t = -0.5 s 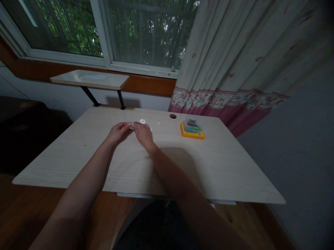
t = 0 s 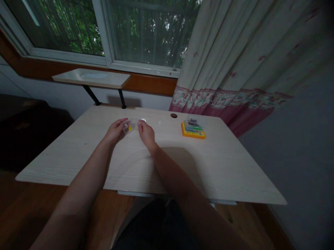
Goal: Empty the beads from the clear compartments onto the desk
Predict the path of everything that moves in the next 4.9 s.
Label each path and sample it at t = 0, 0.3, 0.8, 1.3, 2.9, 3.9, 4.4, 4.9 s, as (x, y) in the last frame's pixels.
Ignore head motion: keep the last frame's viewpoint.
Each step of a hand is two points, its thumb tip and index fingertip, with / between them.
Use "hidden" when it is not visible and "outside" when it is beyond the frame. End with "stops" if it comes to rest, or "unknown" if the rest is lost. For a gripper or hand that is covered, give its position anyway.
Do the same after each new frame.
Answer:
clear plastic box for yellow beads: (132, 126) (133, 126) (133, 128) (130, 124) (113, 122) stops
clear plastic box for dark red beads: (193, 122) (193, 122) (193, 122) (193, 122) (131, 121) (135, 124) (131, 123) (130, 122)
dark red beads: (193, 122) (193, 122) (193, 122) (193, 122) (131, 122) (136, 125) (130, 124) (129, 126)
left hand: (128, 124)/(128, 119) (129, 128)/(131, 121) (127, 133)/(133, 125) (120, 122)/(121, 119) (129, 120)/(130, 117) (132, 121)/(132, 121) (127, 121)/(125, 116) (127, 124)/(125, 118)
right hand: (140, 125)/(138, 122) (142, 127)/(139, 124) (143, 128)/(140, 126) (140, 124)/(141, 118) (134, 125)/(130, 117) (139, 119)/(139, 120) (141, 116)/(136, 112) (140, 126)/(136, 121)

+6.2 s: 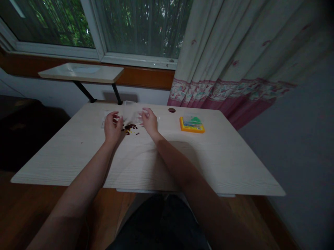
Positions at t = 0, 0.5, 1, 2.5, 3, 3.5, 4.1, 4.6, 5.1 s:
clear plastic box for dark red beads: (130, 113) (128, 111) (124, 111) stops
clear plastic box for green beads: (193, 120) (193, 120) (193, 120) (130, 122) (137, 125) (133, 122) (131, 120) stops
green beads: (196, 121) (196, 121) (196, 121) hidden (138, 129) (130, 125) (129, 123) (130, 124) (131, 129)
left hand: (121, 118)/(118, 113) (107, 120)/(104, 118) (110, 120)/(108, 115) (132, 122)/(129, 119) (133, 123)/(132, 119) (127, 118)/(126, 114) (127, 122)/(125, 114) (128, 123)/(125, 113) unknown
right hand: (143, 112)/(141, 109) (132, 109)/(134, 106) (131, 115)/(130, 110) (135, 126)/(132, 120) (139, 120)/(140, 121) (140, 117)/(137, 111) (139, 122)/(136, 117) (141, 125)/(137, 117) (143, 124)/(139, 118)

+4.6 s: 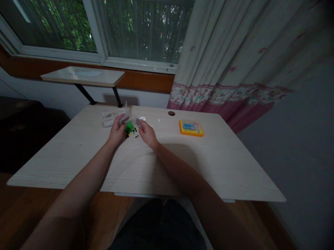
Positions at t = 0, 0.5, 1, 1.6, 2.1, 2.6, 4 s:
clear plastic box for green beads: (130, 123) (132, 121) (132, 123) (130, 121) (104, 116) stops
clear plastic box for blue beads: (191, 126) (191, 126) (191, 126) (191, 126) (191, 126) (191, 126) (130, 125)
blue beads: (188, 126) (188, 126) (188, 126) (188, 126) (188, 126) (188, 126) (129, 125)
right hand: (140, 128)/(137, 120) (142, 127)/(139, 121) (144, 127)/(139, 123) (143, 119)/(141, 113) (162, 103)/(162, 98) (196, 116)/(196, 111) (135, 129)/(131, 123)

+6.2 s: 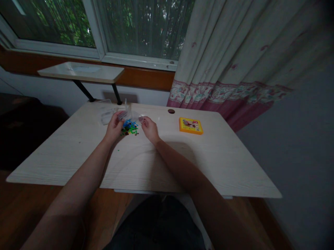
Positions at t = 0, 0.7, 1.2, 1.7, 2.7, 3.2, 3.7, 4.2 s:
clear plastic box for blue beads: (130, 119) (130, 119) (128, 115) (118, 113) (102, 111) stops
orange plastic case: (191, 126) (191, 126) (191, 126) (191, 126) (191, 126) (190, 126) (189, 126) (169, 121)
left hand: (126, 119)/(123, 112) (121, 122)/(125, 115) (115, 116)/(114, 112) unknown
right hand: (142, 122)/(139, 119) (146, 123)/(140, 119) (144, 118)/(141, 113) (148, 118)/(145, 114) (160, 114)/(158, 109) (184, 131)/(187, 116) (185, 131)/(187, 117) (164, 121)/(166, 113)

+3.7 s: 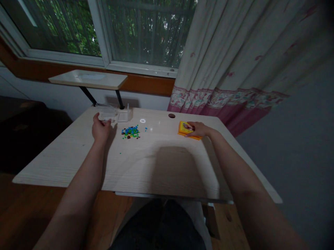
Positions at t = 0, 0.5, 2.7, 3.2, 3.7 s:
orange plastic case: (189, 131) (169, 125) (135, 120) (136, 120) (133, 120)
left hand: (111, 121)/(101, 113) (128, 125)/(125, 116) (120, 123)/(121, 120) unknown
right hand: (185, 135)/(187, 122) (165, 126)/(166, 118) (149, 122)/(151, 121) (152, 124)/(150, 122) (152, 124)/(151, 123)

